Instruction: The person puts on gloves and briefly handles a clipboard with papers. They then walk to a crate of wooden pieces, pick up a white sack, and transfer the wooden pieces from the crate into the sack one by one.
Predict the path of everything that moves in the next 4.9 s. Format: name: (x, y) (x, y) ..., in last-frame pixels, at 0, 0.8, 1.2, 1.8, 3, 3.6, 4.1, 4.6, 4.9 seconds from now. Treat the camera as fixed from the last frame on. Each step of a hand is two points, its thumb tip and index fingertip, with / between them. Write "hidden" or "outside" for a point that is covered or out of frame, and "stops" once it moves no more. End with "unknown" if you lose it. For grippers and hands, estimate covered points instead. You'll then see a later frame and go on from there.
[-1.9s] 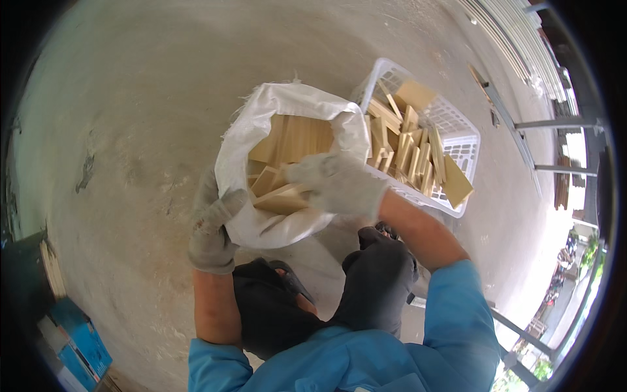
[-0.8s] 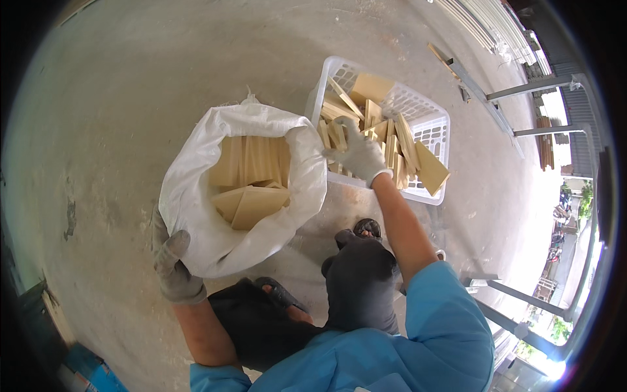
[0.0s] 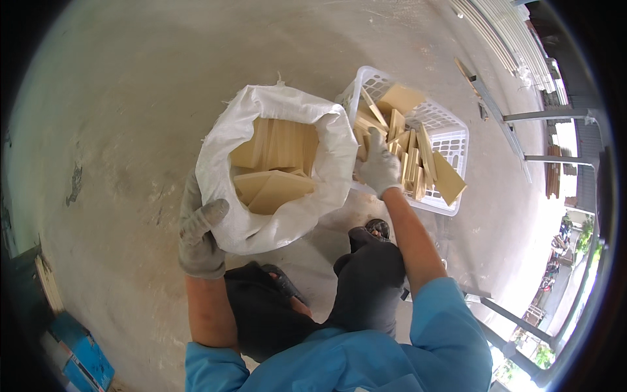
white woven sack: (276, 169) (267, 178) (281, 175) (277, 164) (276, 151) (277, 159) (296, 167) (294, 160) (293, 161)
bunch of wide wooden boards: (372, 147) (365, 199) (295, 134) (229, 163) (229, 163) (229, 163) hidden hidden hidden
bunch of angled wooden boards: (371, 118) (371, 118) (371, 118) (371, 104) (275, 160) (275, 160) (285, 150) (302, 156) (302, 156)
left hand: (219, 209)/(218, 157) (229, 209)/(231, 164) (238, 215)/(239, 174) (224, 212)/(227, 169) (200, 203)/(205, 164) (198, 196)/(209, 156) (214, 204)/(223, 159) (209, 199)/(210, 160) (202, 198)/(207, 161)
right hand: (358, 158)/(373, 133) (413, 154)/(408, 127) (308, 126)/(307, 122) (366, 116)/(372, 91) (342, 104)/(345, 89) (369, 104)/(363, 97) (277, 198)/(271, 173) (391, 163)/(413, 133) (418, 172)/(432, 146)

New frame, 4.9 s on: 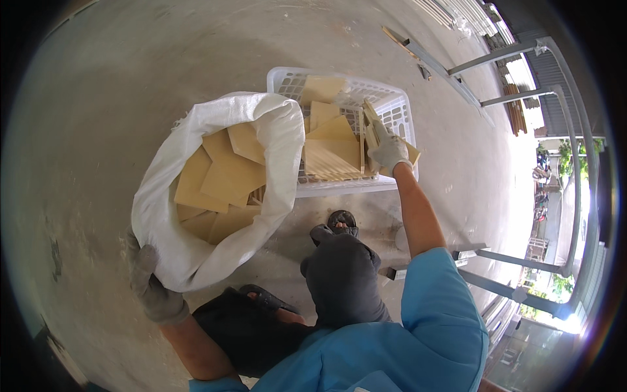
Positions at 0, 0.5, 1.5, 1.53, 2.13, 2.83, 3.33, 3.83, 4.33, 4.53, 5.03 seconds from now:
white woven sack: (218, 188) (203, 200) (194, 209) (194, 207) (184, 206) (185, 218) (202, 196) (200, 194) (199, 187) (198, 190) (197, 202)
stack of long wooden boards: (374, 132) (403, 134) (191, 192) (189, 191) (180, 195) (186, 194) (188, 194) (196, 201) stops
stack of rectangular wooden boards: hidden hidden (358, 141) (358, 141) (358, 141) (358, 141) (358, 141) (362, 140) (375, 134) (397, 122) (172, 197)
left hand: (145, 250)/(144, 212) (149, 253)/(155, 214) (154, 266)/(142, 228) (156, 264)/(143, 226) (145, 274)/(129, 245) (162, 284)/(144, 278) (150, 274)/(141, 268) (134, 280)/(133, 267) (135, 257)/(108, 227) (150, 243)/(110, 217) (139, 264)/(129, 252)
right hand: (366, 152)/(374, 122) (438, 132)/(441, 101) (188, 182)/(187, 122) (185, 179)/(186, 119) (221, 202)/(181, 211) (194, 234)/(179, 234) (210, 219)/(183, 215) (341, 131)/(359, 107) (369, 142)/(380, 133) (408, 124)/(402, 115) (192, 198)/(187, 187)

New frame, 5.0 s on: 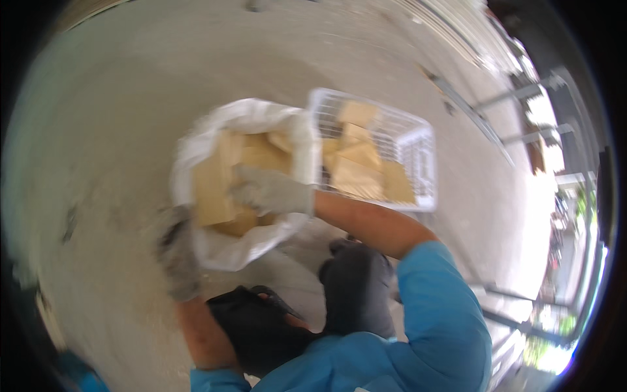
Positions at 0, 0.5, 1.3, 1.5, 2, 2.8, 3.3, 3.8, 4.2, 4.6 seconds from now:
white woven sack: (247, 182) (247, 178) (250, 176) (246, 177) (242, 176) (237, 177) (223, 177) (216, 186) (216, 178) (247, 163)
bunch of flat wooden boards: (359, 160) (359, 160) (352, 165) (352, 165) (377, 140) (238, 166) (215, 182) (233, 102) (249, 137) (298, 100)
left hand: (179, 226)/(175, 211) (173, 222)/(171, 212) (176, 219)/(173, 207) (173, 226)/(168, 214) (193, 202)/(171, 182) (185, 212)/(183, 196) (167, 211)/(166, 197) (163, 213)/(159, 199) (159, 157)/(145, 137) (224, 84)/(217, 82)
right hand: (238, 183)/(233, 176) (381, 181)/(400, 170) (364, 185)/(354, 148) (360, 193)/(355, 159) (386, 136)/(387, 124) (259, 136)/(258, 132) (252, 171)/(254, 151) (290, 113)/(306, 86) (286, 161)/(295, 134) (335, 132)/(353, 106)

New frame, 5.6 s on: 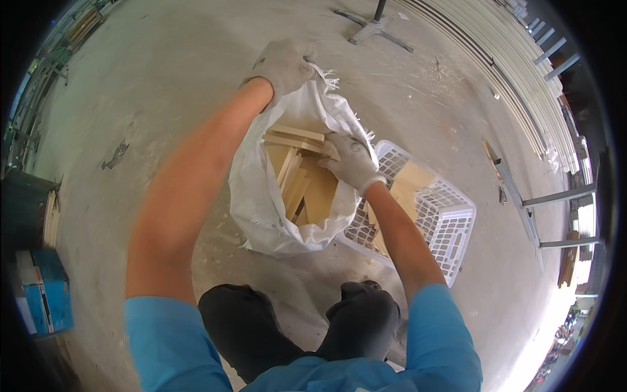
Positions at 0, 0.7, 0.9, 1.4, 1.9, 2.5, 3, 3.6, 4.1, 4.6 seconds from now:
white woven sack: (297, 171) (320, 170) (316, 172) (320, 174) (323, 180) (324, 181) (324, 181) (332, 187) (317, 200) (304, 207)
bunch of angled wooden boards: (319, 191) (319, 191) (319, 191) (334, 203) (325, 196) (331, 205) (331, 205) (340, 215) (340, 215) hidden
bunch of flat wooden boards: (302, 141) (331, 155) (331, 155) (331, 155) (331, 155) (331, 155) (331, 155) (331, 155) (331, 155) hidden
left hand: (310, 73)/(310, 67) (301, 137)/(313, 109) (288, 142)/(297, 127) (342, 176)/(355, 163) (319, 205)/(322, 194) (327, 181)/(331, 171) (335, 185)/(336, 178) (256, 184)/(238, 165) (218, 203)/(221, 169) (208, 241)/(192, 192)
right hand: (321, 159)/(326, 129) (375, 138)/(372, 137) (372, 135)/(368, 132) (389, 149)/(380, 145) (395, 155)/(385, 155) (395, 155)/(385, 155) (397, 159)/(385, 157) (398, 145)/(386, 144) (410, 115)/(428, 103) (311, 152)/(308, 138)

